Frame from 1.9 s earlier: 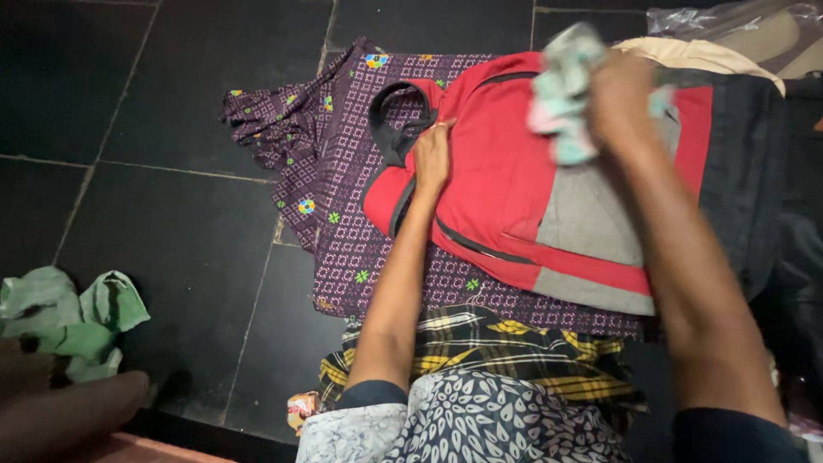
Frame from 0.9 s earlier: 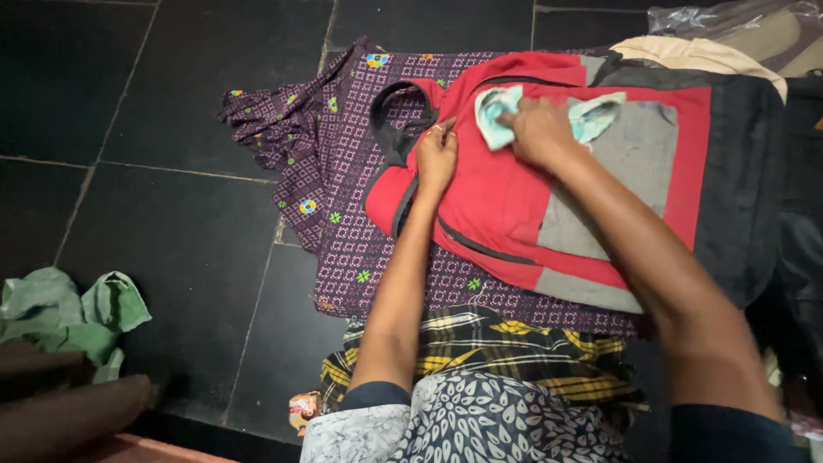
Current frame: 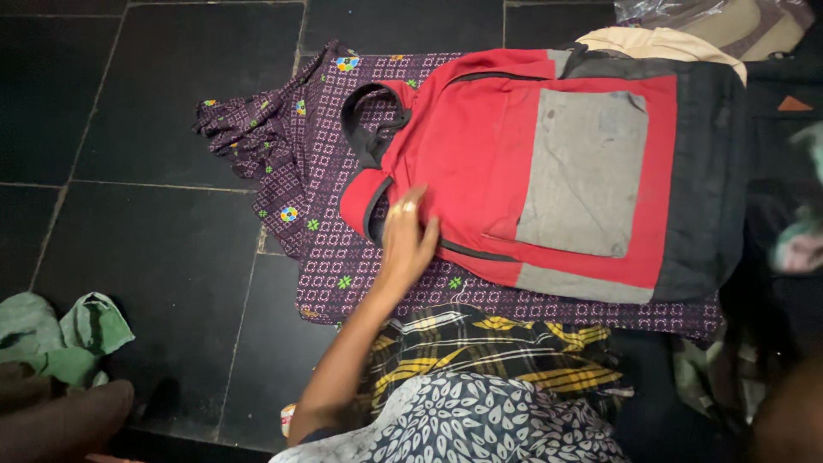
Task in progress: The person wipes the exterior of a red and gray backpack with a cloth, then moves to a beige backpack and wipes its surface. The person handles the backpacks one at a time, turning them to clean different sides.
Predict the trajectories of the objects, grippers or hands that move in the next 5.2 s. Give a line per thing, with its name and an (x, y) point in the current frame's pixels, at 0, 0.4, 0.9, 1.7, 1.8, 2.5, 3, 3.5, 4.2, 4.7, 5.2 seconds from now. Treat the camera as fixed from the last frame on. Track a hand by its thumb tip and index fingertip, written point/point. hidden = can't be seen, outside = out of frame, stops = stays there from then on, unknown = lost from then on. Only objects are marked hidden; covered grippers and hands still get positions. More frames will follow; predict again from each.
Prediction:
red and gray backpack: (550, 176) (550, 176) (545, 179) (541, 183) (526, 180) (389, 183) (386, 188) (407, 176) (409, 175) (407, 174) (398, 166)
mint and pink striped cloth: (802, 212) (762, 164) (726, 104) (677, 123) (672, 134) (504, 254) (515, 251) (542, 213) (340, 198) (359, 205) (375, 193)
left hand: (434, 217)/(421, 188) (442, 259)/(448, 264) (471, 254)/(477, 251) (432, 207)/(435, 191) (410, 189)/(414, 175) (306, 153)/(299, 141) (306, 144)/(298, 127) (346, 127)/(318, 96) (319, 141)/(331, 128) (357, 138)/(342, 105) (482, 139)/(439, 40)
right hand: (714, 176)/(727, 141) (741, 136)/(783, 107) (616, 80)/(646, 56) (633, 98)/(643, 81) (623, 105)/(632, 89) (474, 189)/(486, 180) (469, 191)/(479, 157) (495, 143)/(506, 110) (463, 96)/(478, 56) (478, 95)/(488, 81) (465, 74)/(469, 46)

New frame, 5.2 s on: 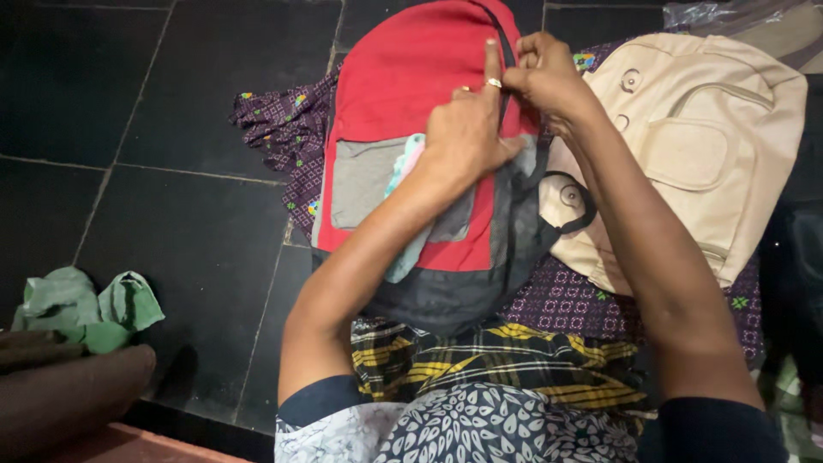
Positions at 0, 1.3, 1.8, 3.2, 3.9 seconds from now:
mint and pink striped cloth: (406, 193) (492, 205) (665, 218) (727, 236) (752, 253)
beige bag: (684, 157) (684, 157) (684, 157) (666, 167) (671, 168)
left hand: (519, 144)/(483, 42) (546, 111)/(540, 69) (622, 140)/(610, 115) (599, 146)/(585, 115) (665, 161)/(678, 137)
right hand: (505, 76)/(511, 48) (584, 153)/(585, 127) (678, 198)/(714, 142) (753, 217)/(777, 181) (786, 227)/(771, 194)

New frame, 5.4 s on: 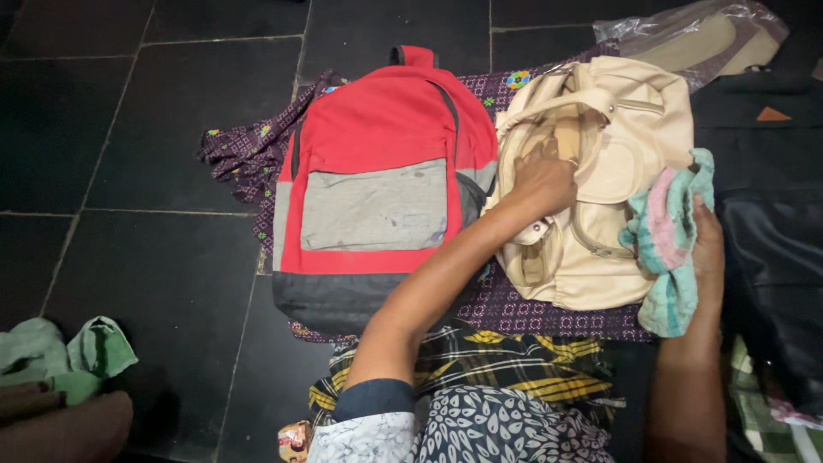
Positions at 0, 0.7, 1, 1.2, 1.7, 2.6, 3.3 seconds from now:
mint and pink striped cloth: (669, 238) (666, 239) (666, 239) (669, 240) (734, 236) (550, 191) (518, 201)
beige bag: (594, 183) (591, 183) (591, 182) (593, 181) (611, 178) (522, 193) (522, 191)
left hand: (566, 184)/(570, 172) (542, 149)/(514, 141) (545, 139)/(528, 140) (559, 156)/(540, 150) (605, 105)/(614, 96) (459, 159)/(461, 134) (450, 154)/(455, 139)
right hand: (699, 196)/(674, 185) (696, 199)/(669, 186) (698, 200)/(671, 188) (700, 201)/(663, 191) (739, 198)/(715, 176) (556, 182)/(539, 152) (527, 199)/(506, 176)

